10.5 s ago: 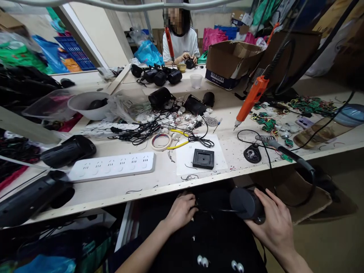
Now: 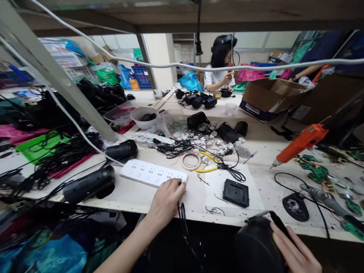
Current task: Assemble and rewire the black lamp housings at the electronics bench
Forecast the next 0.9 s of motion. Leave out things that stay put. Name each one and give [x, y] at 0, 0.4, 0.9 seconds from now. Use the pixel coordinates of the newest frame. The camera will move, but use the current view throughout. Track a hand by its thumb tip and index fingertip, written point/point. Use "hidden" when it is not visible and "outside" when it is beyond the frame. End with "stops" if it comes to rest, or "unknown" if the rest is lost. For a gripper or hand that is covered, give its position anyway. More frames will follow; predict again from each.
black cylindrical lamp housing with power cord: [259, 247] [203, 189] [226, 162]
left hand: [180, 190]/[184, 186] [165, 177]/[168, 173] [162, 157]/[161, 156]

